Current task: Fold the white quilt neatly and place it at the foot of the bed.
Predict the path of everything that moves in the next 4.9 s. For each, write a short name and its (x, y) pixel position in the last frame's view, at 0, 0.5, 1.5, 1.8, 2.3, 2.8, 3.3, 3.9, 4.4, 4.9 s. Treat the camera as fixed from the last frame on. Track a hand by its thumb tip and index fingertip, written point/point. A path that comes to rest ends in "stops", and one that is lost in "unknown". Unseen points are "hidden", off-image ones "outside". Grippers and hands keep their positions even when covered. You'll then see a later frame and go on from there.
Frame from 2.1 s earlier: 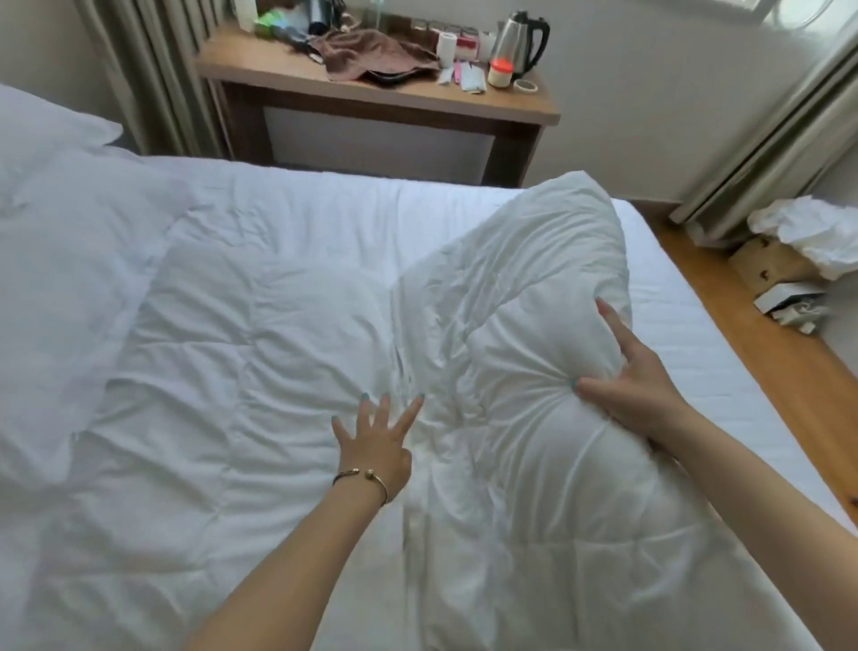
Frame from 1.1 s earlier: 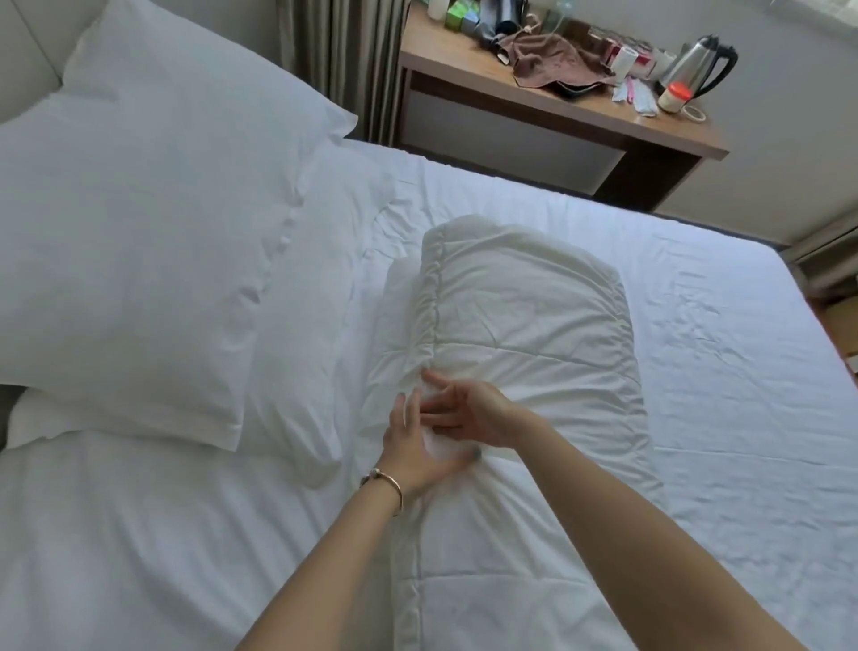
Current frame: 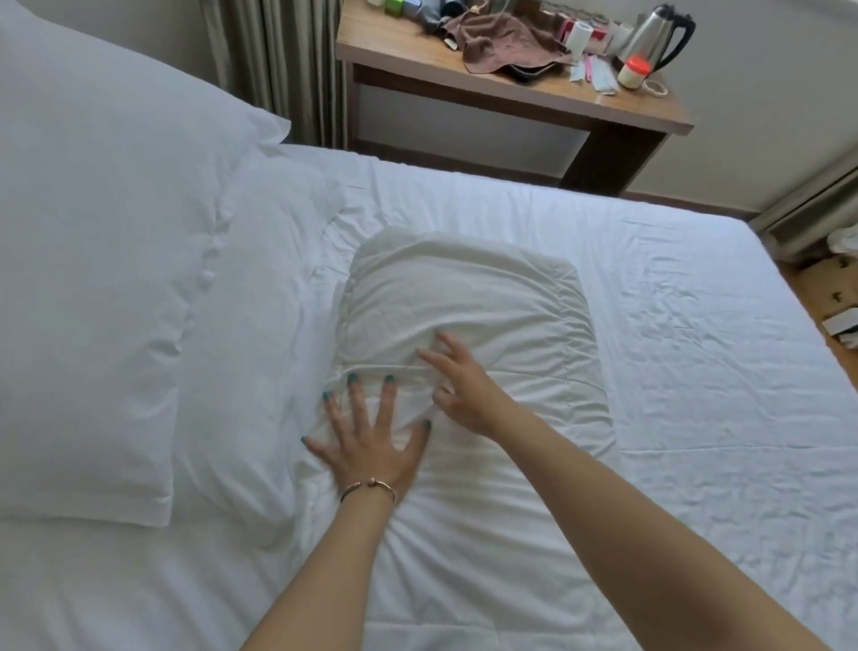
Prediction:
white quilt: (469, 470) (464, 435) (460, 447) (462, 434) (466, 444) (481, 469) (486, 495) (465, 459) (499, 486) (522, 499)
left hand: (424, 418)/(387, 376) (411, 433)/(376, 404) (422, 394)/(400, 370) (478, 318)/(461, 290) (453, 320)/(414, 286) (506, 433)/(483, 390) (439, 627)/(394, 560) (441, 600)/(392, 542) (441, 598)/(402, 545) outside/(456, 626)
right hand: (430, 387)/(415, 347) (346, 307)/(356, 274) (481, 377)/(498, 346) (484, 320)/(480, 298) (531, 307)/(551, 297) (525, 433)/(529, 398) (547, 621)/(577, 568) (528, 646)/(591, 565) outside/(604, 578) outside/(611, 567)

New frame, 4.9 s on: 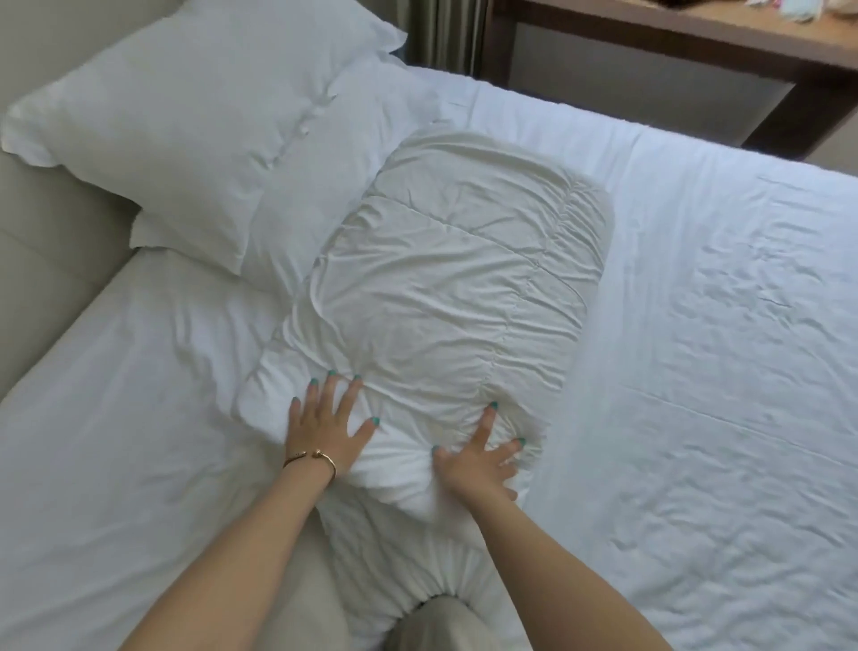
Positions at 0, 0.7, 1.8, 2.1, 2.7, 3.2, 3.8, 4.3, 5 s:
white quilt: (436, 315) (410, 309) (328, 444) (307, 529) outside outside outside outside outside
left hand: (373, 415)/(353, 373) (323, 369)/(307, 296) (242, 497)/(219, 420) (204, 587)/(173, 501) outside outside outside/(61, 585) outside/(82, 562) outside/(116, 576)
right hand: (438, 443)/(499, 405) (461, 426)/(526, 409) (395, 570)/(444, 549) outside/(436, 638) outside outside outside outside outside

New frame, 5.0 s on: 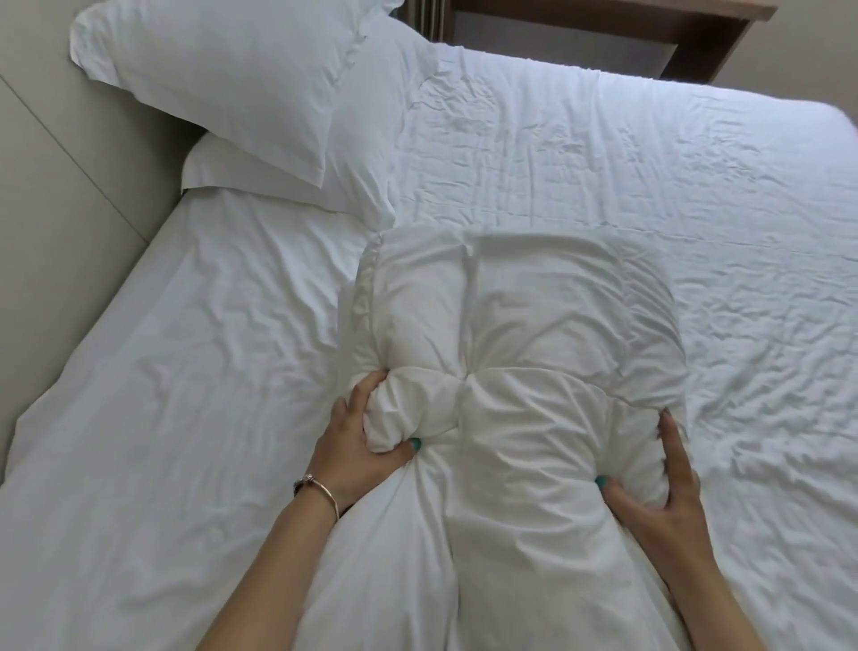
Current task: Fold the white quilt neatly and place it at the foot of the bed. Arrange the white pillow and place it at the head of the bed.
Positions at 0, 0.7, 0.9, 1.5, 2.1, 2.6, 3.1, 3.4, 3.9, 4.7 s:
white quilt: (509, 463) (19, 356) outside (58, 420) (21, 453) outside (163, 351) stops
left hand: (424, 446)/(388, 370) outside outside outside (41, 407)/(46, 366) outside outside (74, 517)/(7, 465) (100, 146)/(87, 129) (220, 158)/(196, 123)
right hand: (590, 482)/(657, 409) (43, 353)/(224, 208) outside/(148, 266) (160, 409)/(240, 346) (116, 417)/(151, 359) (79, 650)/(126, 523) outside/(203, 610) (161, 519)/(204, 457) (133, 161)/(172, 147) (242, 127)/(273, 74)

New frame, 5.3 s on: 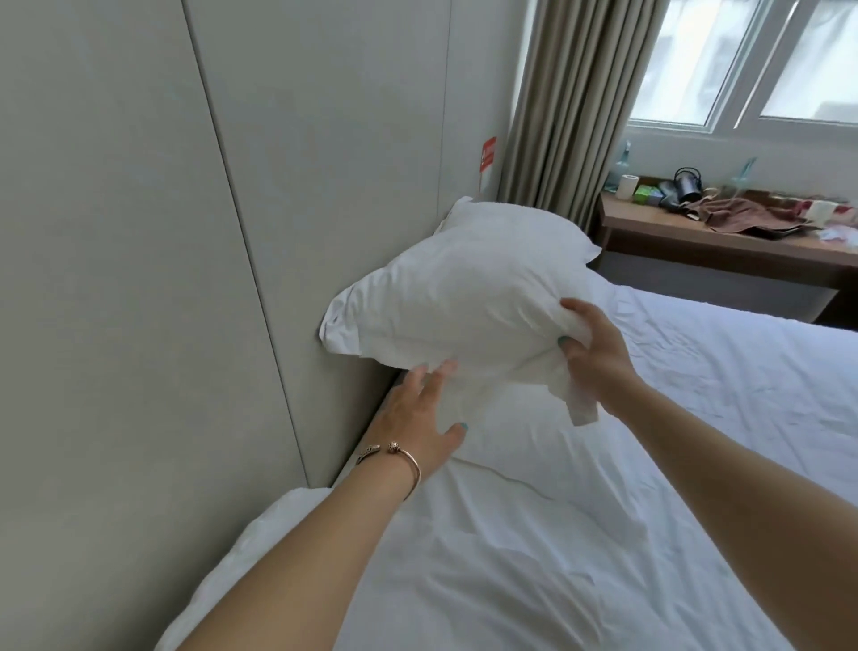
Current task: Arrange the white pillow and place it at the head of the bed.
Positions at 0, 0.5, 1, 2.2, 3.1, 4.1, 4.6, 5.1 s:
white pillow: (463, 302) (550, 377) hidden hidden outside hidden outside outside
left hand: (464, 420)/(455, 354) outside/(762, 199) unknown
right hand: (569, 335)/(562, 299) outside unknown

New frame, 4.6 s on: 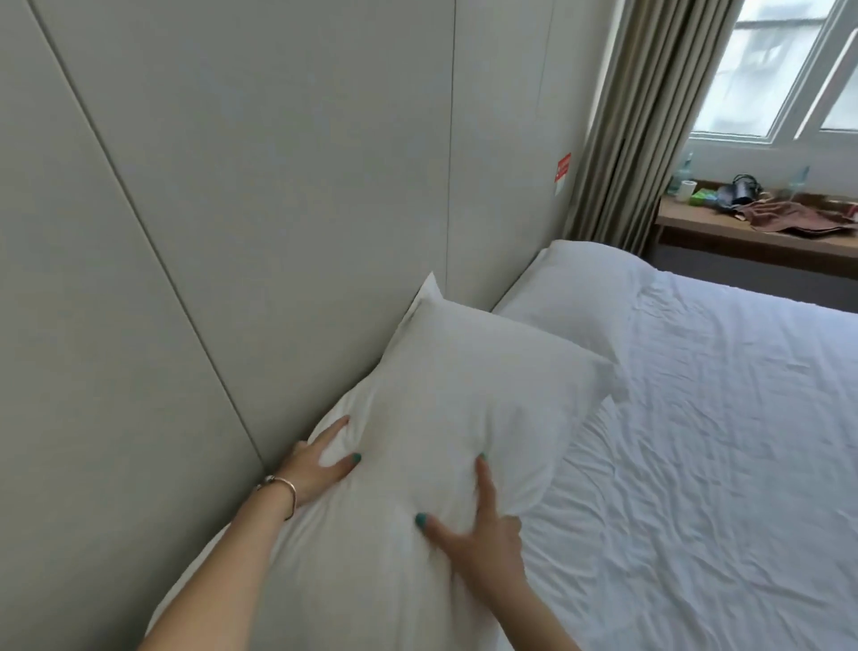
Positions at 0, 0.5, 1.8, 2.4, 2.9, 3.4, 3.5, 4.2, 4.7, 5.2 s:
white pillow: (422, 470) (402, 473) (440, 415) (552, 389) stops
white pillow: (576, 295) (576, 295) (576, 295) (576, 295) (581, 290) (690, 313) (717, 333) outside outside outside
left hand: (364, 455)/(349, 414) (443, 452)/(420, 407) (521, 356)/(506, 330) (525, 321)/(513, 299) (539, 325)/(526, 306) (699, 359)/(685, 326) (733, 382)/(720, 343) outside outside outside
right hand: (414, 512)/(485, 449) (445, 492)/(473, 447) (532, 374)/(535, 349) (582, 342)/(602, 320) (607, 338)/(618, 325) (717, 346)/(736, 327) (728, 363)/(753, 346) outside outside outside

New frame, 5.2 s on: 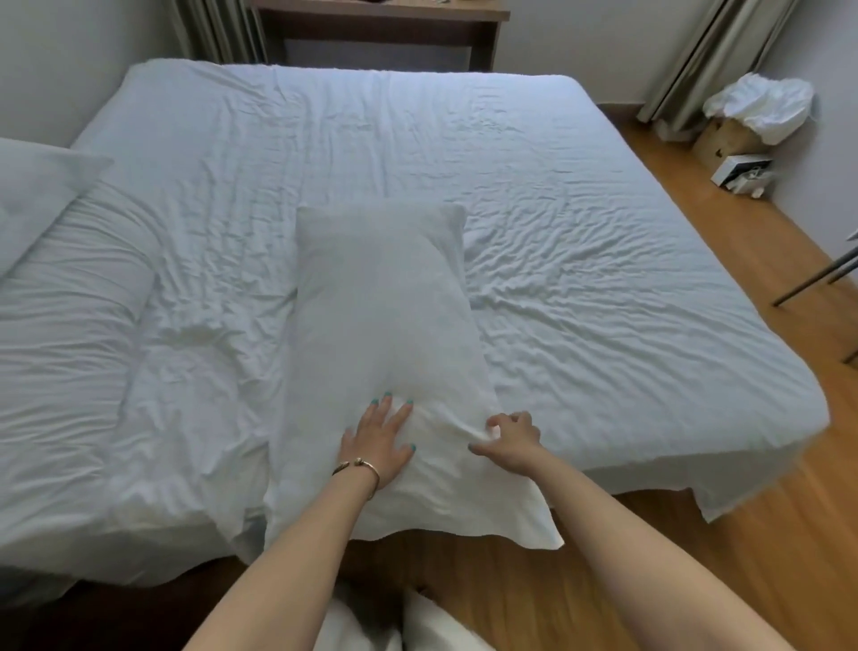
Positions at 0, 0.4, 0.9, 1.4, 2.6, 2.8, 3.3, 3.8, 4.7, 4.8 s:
white pillow: (389, 356) (398, 361) (390, 342) (389, 330) outside outside outside outside outside outside
left hand: (411, 442)/(406, 398) (370, 392)/(355, 361) (370, 326)/(323, 288) (364, 313)/(326, 258) outside outside outside outside outside outside
right hand: (469, 445)/(487, 420) (433, 380)/(453, 348) (403, 316)/(464, 290) (394, 309)/(435, 253) outside outside outside outside outside outside

